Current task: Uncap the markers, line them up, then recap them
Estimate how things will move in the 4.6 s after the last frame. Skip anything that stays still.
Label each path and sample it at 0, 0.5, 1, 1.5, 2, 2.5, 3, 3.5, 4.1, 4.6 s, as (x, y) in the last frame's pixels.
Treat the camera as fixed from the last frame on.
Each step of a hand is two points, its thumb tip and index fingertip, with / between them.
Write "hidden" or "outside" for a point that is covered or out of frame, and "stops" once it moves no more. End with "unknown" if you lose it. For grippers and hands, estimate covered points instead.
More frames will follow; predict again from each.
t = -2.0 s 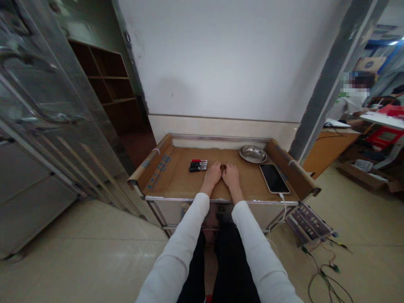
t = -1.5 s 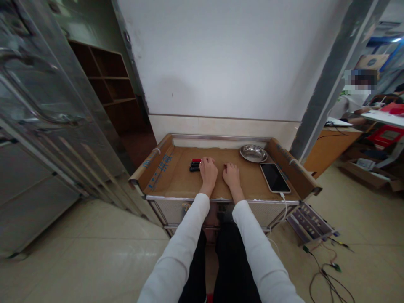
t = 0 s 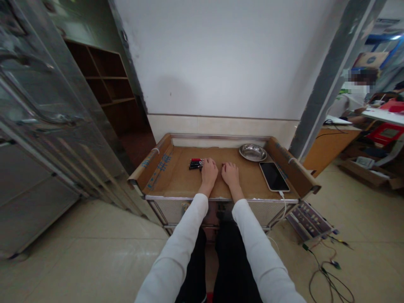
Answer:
black-capped marker: (203, 169) (216, 168) (220, 161) (218, 161) (218, 163) (221, 165) (221, 164) stops
left hand: (212, 164)/(214, 164) (208, 163)/(212, 160) (212, 163)/(217, 157) (214, 159)/(214, 155) (209, 157)/(208, 154) (208, 159)/(207, 156) (212, 165)/(218, 163) (218, 167)/(221, 165) (214, 164)/(217, 163) (214, 163)/(215, 162)
right hand: (225, 167)/(223, 166) (217, 170)/(216, 169) (224, 165)/(223, 164) (222, 167)/(220, 165) (223, 167)/(221, 167) (225, 166)/(224, 166) stops

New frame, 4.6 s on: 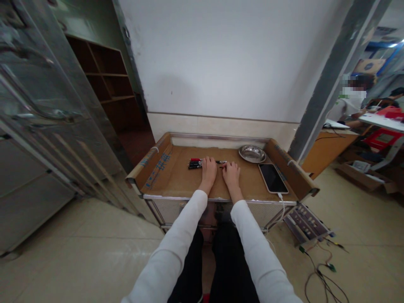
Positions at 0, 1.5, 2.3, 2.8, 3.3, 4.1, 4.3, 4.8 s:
black-capped marker: (196, 167) (197, 166) (219, 162) (218, 160) (217, 163) stops
left hand: (214, 163)/(214, 163) (213, 167)/(214, 165) (211, 165)/(213, 158) (216, 159)/(217, 153) (211, 157)/(211, 153) (217, 165)/(218, 166) (217, 165)/(217, 166) (215, 163)/(215, 163)

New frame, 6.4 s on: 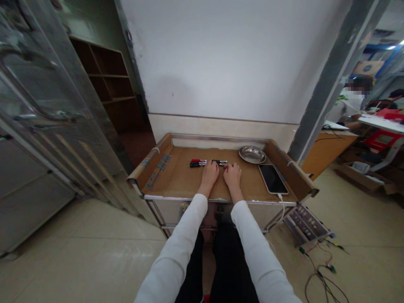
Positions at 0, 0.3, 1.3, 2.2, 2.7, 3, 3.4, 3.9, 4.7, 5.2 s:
black-capped marker: (198, 166) (194, 166) (222, 165) stops
left hand: (216, 166)/(217, 166) (205, 164)/(206, 163) (222, 165)/(220, 158) (213, 158)/(212, 156) (210, 158)/(209, 156) (209, 157)/(207, 156) (219, 167)/(219, 166) (214, 168)/(215, 167) (217, 167)/(220, 165) (218, 167)/(219, 168)

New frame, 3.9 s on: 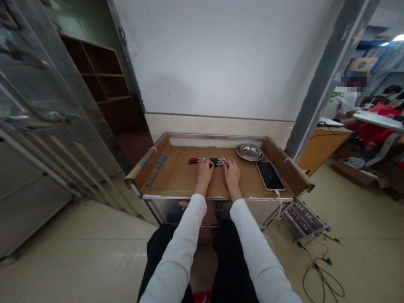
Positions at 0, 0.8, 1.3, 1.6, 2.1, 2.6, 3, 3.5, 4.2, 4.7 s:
black-capped marker: (195, 162) (195, 162) (195, 162) (195, 162) (195, 162) (197, 162) (201, 159) (211, 159) (215, 160) (214, 163)
left hand: (212, 166)/(213, 165) (215, 166)/(218, 164) (216, 165)/(217, 166) (215, 167)/(215, 166) (210, 164)/(211, 164) (203, 166)/(203, 160) (202, 163)/(203, 160) (210, 161)/(212, 157) (215, 161)/(212, 153) (210, 159)/(209, 153)
right hand: (224, 163)/(224, 163) (221, 166)/(221, 165) (220, 166)/(219, 165) (222, 166)/(219, 165) (227, 166)/(223, 166) (228, 167)/(224, 167) (228, 167)/(225, 164) (227, 166)/(224, 164) (220, 166)/(218, 164) (217, 168)/(216, 167)

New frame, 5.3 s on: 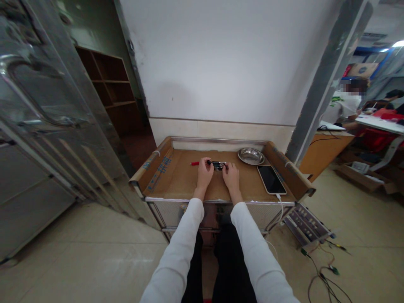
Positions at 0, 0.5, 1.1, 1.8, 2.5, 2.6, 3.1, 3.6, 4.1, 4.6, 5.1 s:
red-capped marker: (196, 163) (196, 163) (196, 163) (196, 163) (196, 163) (199, 162) (201, 166) (217, 168) (218, 170) stops
left hand: (211, 164)/(210, 160) (215, 172)/(217, 171) (214, 170)/(216, 169) (213, 170)/(214, 170) (203, 169)/(198, 162) (204, 169)/(199, 161) (200, 168)/(200, 166) (218, 169)/(218, 164) (211, 164)/(210, 161) (216, 168)/(213, 169) (216, 174)/(214, 173)
right hand: (224, 167)/(224, 167) (226, 167)/(225, 167) (222, 171)/(221, 169) (226, 170)/(223, 169) (219, 173)/(214, 175) (219, 173)/(215, 174) (223, 172)/(220, 169) (222, 174)/(220, 171) (221, 174)/(219, 172) (225, 170)/(224, 168) (219, 173)/(217, 170)

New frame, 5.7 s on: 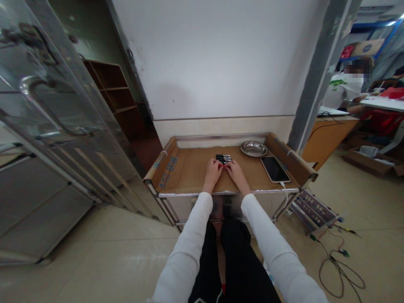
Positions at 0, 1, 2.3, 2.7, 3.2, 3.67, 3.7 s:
left hand: (221, 166)/(222, 166) (210, 164)/(211, 160) (211, 164)/(212, 162) (217, 164)/(219, 162) (223, 167)/(223, 167) (222, 162)/(223, 162) (222, 162)/(223, 162)
right hand: (227, 167)/(224, 167) (234, 166)/(234, 160) (234, 164)/(232, 159) (232, 164)/(230, 163) (229, 166)/(228, 165) (229, 161)/(229, 161) (229, 161)/(229, 161)

